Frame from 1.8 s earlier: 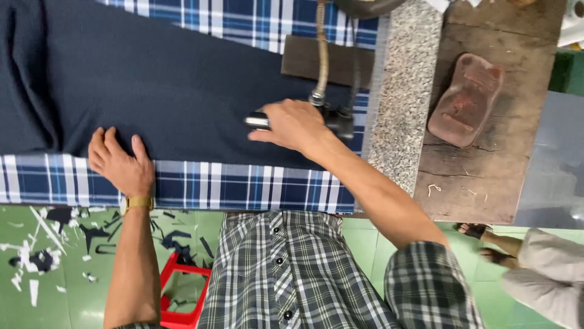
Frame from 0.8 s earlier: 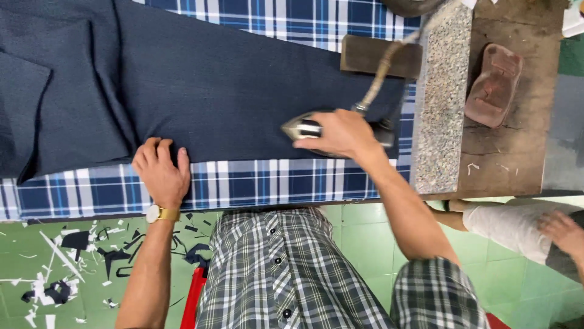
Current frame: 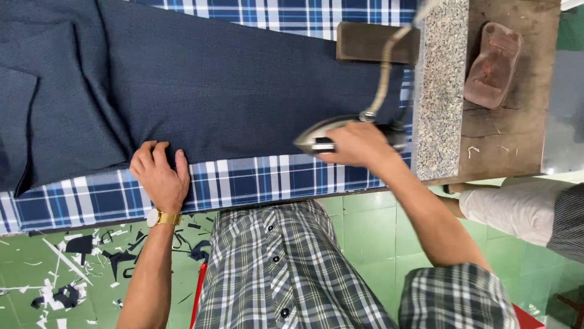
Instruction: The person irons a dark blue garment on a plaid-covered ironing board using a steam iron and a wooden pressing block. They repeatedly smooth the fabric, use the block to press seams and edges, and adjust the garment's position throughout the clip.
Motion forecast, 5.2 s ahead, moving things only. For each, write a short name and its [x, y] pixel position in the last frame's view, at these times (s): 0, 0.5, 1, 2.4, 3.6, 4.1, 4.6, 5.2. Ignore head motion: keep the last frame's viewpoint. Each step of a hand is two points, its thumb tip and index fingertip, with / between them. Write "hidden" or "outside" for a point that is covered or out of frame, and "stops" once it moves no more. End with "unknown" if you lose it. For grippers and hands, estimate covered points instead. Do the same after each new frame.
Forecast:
steam iron: [349, 138] [378, 149] [265, 132] [382, 147] [258, 159] [373, 152] [350, 154] [236, 159]
left hand: [180, 150]/[166, 144] [159, 163]/[146, 159] [156, 163]/[148, 157] [144, 163]/[139, 163] [141, 163]/[143, 161] [137, 166]/[139, 164] stops
right hand: [319, 157]/[333, 152] [355, 154]/[369, 151] [219, 148]/[236, 130] [356, 159]/[369, 157] [218, 183]/[233, 175] [344, 166]/[356, 164] [321, 170]/[336, 159] [188, 192]/[204, 168]

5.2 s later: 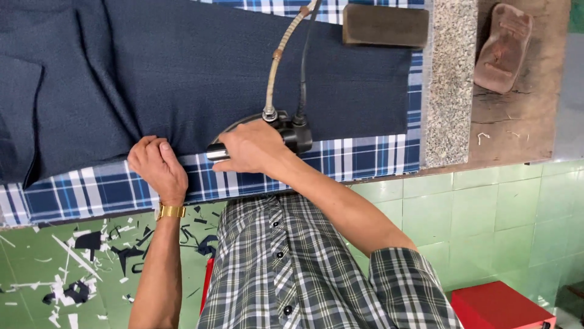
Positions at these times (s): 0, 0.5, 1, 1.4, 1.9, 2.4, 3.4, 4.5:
steam iron: [261, 140] [326, 147] [417, 145] [416, 141] [418, 137] [333, 130] [229, 176] [283, 169]
wooden pressing block: [385, 26] [385, 26] [385, 26] [383, 28] [300, 143] [220, 149] [144, 168] [146, 171]
left hand: [162, 143]/[165, 142] [221, 123]/[204, 115] [357, 67]/[360, 9] [365, 57]/[361, 12] [287, 162]/[287, 125] [211, 166]/[197, 131] [135, 171]/[126, 148] [137, 174]/[130, 152]
right hand: [213, 171]/[228, 149] [287, 170]/[297, 159] [382, 156]/[390, 153] [381, 154]/[392, 146] [385, 147]/[395, 146] [300, 164]/[309, 142] [189, 199]/[201, 166] [252, 181]/[269, 162]

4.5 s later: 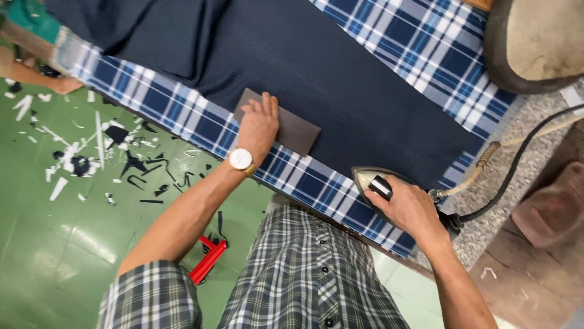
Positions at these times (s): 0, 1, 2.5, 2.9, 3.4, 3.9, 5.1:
steam iron: [401, 201] [385, 174] [449, 213] [397, 180] [408, 189] [472, 229] [412, 188]
wooden pressing block: [278, 122] [299, 121] [342, 156] [303, 133] [303, 130] [369, 169] [307, 138]
left hand: [266, 119]/[273, 99] [275, 118]/[294, 98] [315, 156]/[335, 135] [279, 136]/[295, 113] [279, 139]/[295, 110] [343, 170]/[364, 150] [285, 148]/[300, 119]
right hand: [371, 192]/[386, 186] [348, 176]/[355, 165] [410, 210]/[417, 210] [354, 184]/[365, 171] [369, 192]/[375, 186] [436, 220]/[443, 222] [370, 192]/[381, 168]

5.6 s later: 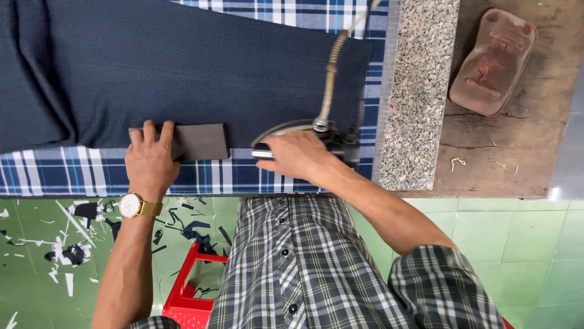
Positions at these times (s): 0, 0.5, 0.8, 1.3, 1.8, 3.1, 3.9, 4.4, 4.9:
steam iron: [306, 144] [384, 168] [398, 193] [418, 192] [418, 181] [447, 225] [544, 70] [573, 71] [573, 71]
wooden pressing block: [181, 143] [277, 144] [298, 147] [308, 153] [310, 151] outside stops
left hand: [175, 167]/[167, 125] [263, 157]/[272, 126] [281, 156]/[292, 127] [294, 146]/[298, 132] [292, 151]/[302, 127] [131, 52]/[115, 25] [321, 201]/[318, 200] [347, 180]/[340, 173] [359, 165]/[355, 157]
right hand: [258, 166]/[271, 154] [344, 169]/[368, 174] [368, 186]/[387, 189] [399, 180]/[414, 187] [399, 163]/[408, 169] [450, 200]/[452, 204] [535, 23]/[568, 16] outside outside

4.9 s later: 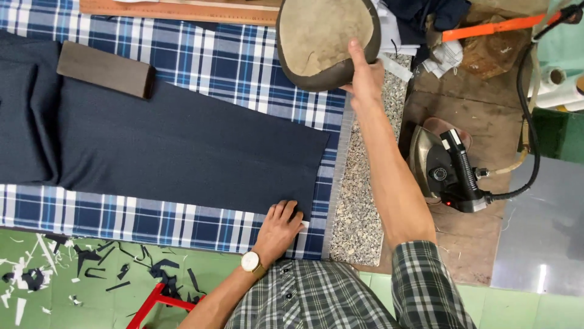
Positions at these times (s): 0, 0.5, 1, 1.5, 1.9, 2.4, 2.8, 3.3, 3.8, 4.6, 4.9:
steam iron: [445, 171] [445, 171] [445, 171] [445, 171] [444, 174] [349, 210] [299, 177] [313, 164] [319, 163] [345, 186] [383, 218]
wooden pressing block: [105, 69] [105, 69] [105, 69] [105, 69] [105, 69] [105, 69] [105, 69] [114, 72] [106, 109] [281, 176] [313, 165]
round padded pressing ham: [328, 38] [394, 161] [334, 174] [315, 174] stops
dark blue trousers: [137, 137] [148, 139] [138, 144] [155, 142] stops
left hand: [303, 223]/[299, 216] [297, 213]/[297, 210] [270, 221]/[269, 216] [302, 251]/[302, 227] [263, 254]/[257, 241] [239, 221]/[238, 209] [148, 120]/[141, 86] [104, 88]/[116, 53] [119, 124]/[96, 75] [298, 193]/[284, 165] [322, 180]/[317, 153]
right hand: [352, 40]/[358, 55] [424, 189]/[430, 183] [346, 208]/[357, 209] [447, 157]/[483, 137] [441, 149]/[448, 147] [358, 171]/[369, 146] [293, 144]/[314, 131] [313, 130]/[330, 124] [312, 129]/[332, 119] [321, 158]/[331, 141] [362, 192]/[372, 177]

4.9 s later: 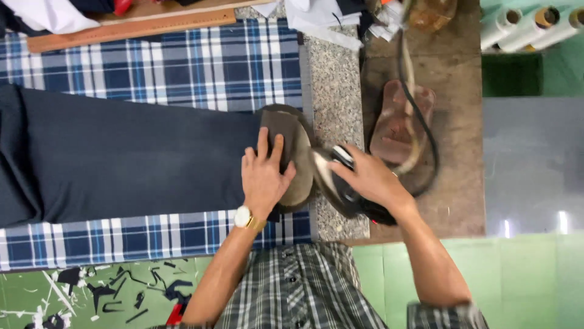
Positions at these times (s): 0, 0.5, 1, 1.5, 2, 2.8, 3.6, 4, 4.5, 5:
steam iron: [349, 183] [422, 140] [422, 131] [422, 131] [422, 131] [422, 131] [418, 158] [295, 172] [286, 184] [295, 192]
wooden pressing block: [276, 148] [274, 145] [275, 139] [275, 137] [185, 66] [182, 67] [182, 67] [182, 67] [196, 64] [138, 72]
left hand: [291, 162]/[280, 137] [292, 162]/[280, 136] [291, 162]/[281, 137] [289, 160]/[280, 130] [227, 100]/[226, 83] [244, 124]/[231, 102] [199, 222]/[184, 209] [192, 113]/[169, 88] [190, 88]/[184, 55] [172, 109]/[121, 77]
right hand: [325, 163]/[337, 148] [418, 109]/[426, 119] [397, 122]/[400, 118] [307, 178]/[316, 175] [304, 178]/[311, 180] [387, 140]/[400, 127] [408, 134]/[418, 109] [271, 153]/[280, 127] [261, 164]/[273, 156] [269, 183]/[278, 179]

